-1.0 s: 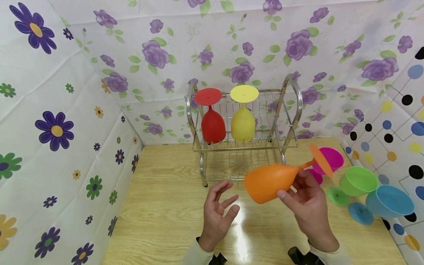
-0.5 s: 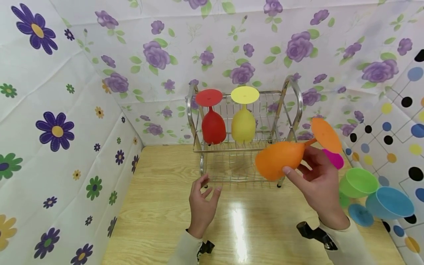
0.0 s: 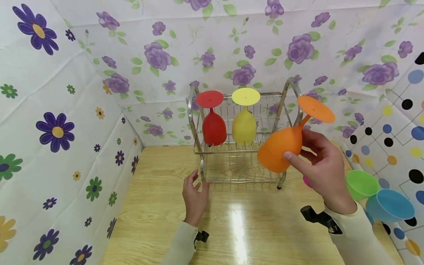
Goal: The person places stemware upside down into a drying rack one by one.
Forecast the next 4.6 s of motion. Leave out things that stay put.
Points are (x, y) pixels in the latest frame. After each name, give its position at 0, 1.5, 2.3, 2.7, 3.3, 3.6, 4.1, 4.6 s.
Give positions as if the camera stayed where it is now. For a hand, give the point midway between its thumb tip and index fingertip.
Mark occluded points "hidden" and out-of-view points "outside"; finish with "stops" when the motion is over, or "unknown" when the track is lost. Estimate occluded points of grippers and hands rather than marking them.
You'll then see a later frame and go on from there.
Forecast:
orange plastic goblet: (287, 143) (273, 119) stops
right hand: (287, 141) (270, 117) (273, 116) (294, 127) (352, 161) (377, 179) (399, 205) (392, 206)

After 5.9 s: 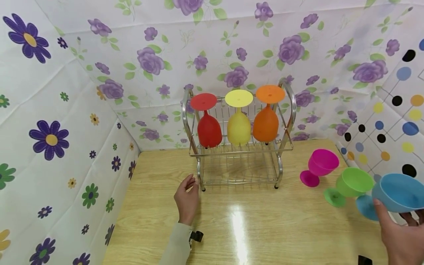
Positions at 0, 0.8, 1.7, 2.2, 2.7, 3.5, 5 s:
blue plastic goblet: (394, 197) (322, 191) (262, 204) (256, 211) (256, 206) (253, 191) (251, 189)
left hand: (194, 176) (206, 184) (233, 197) (243, 201) (241, 199) (229, 192) (206, 183)
right hand: (398, 197) (319, 188) (262, 199) (246, 209) (250, 206) (264, 194) (251, 185)

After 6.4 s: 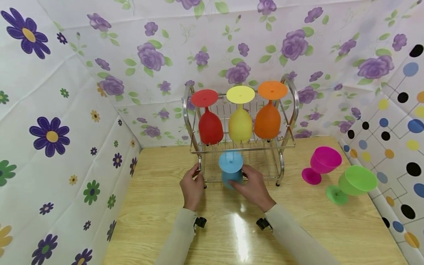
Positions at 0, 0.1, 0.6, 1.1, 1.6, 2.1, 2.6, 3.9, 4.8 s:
blue plastic goblet: (231, 172) (230, 172) (221, 167) (215, 164) stops
right hand: (228, 173) (226, 172) (217, 165) (213, 162) (212, 163) (222, 163) (247, 169) (344, 183) (353, 178)

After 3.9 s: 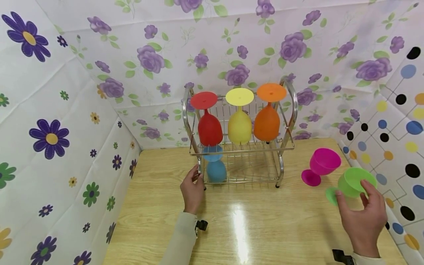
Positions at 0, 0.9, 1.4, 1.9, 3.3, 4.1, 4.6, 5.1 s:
green plastic goblet: (351, 185) (352, 183) (353, 183) (349, 185) (256, 202) (246, 209) (247, 197) (252, 192)
left hand: (198, 168) (198, 168) (198, 169) (196, 176) (228, 193) (238, 203) (228, 194) (227, 193)
right hand: (343, 184) (353, 180) (353, 178) (348, 180) (249, 200) (238, 208) (248, 202) (257, 196)

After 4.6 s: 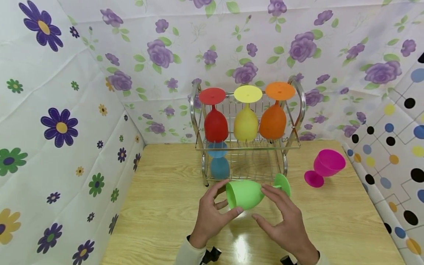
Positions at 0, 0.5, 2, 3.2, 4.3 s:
green plastic goblet: (252, 194) (257, 189) (260, 183) (248, 174) (244, 162)
left hand: (233, 191) (231, 190) (211, 176) (203, 166) (202, 166)
right hand: (253, 200) (261, 194) (258, 182) (245, 173) (242, 160)

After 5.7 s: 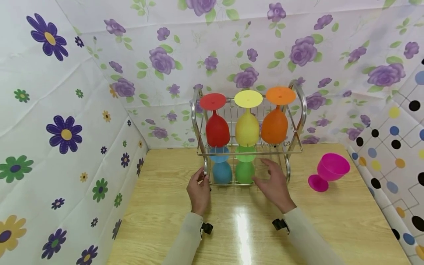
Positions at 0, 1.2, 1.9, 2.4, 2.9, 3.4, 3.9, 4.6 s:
pink plastic goblet: (329, 170) (329, 170) (331, 169) (330, 169) (319, 175) (300, 184) (274, 192) (258, 208)
left hand: (204, 170) (204, 170) (205, 170) (205, 170) (204, 173) (208, 181) (228, 190) (246, 203)
right hand: (253, 167) (331, 171) (330, 167) (329, 167) (317, 172) (294, 181) (265, 191) (246, 209)

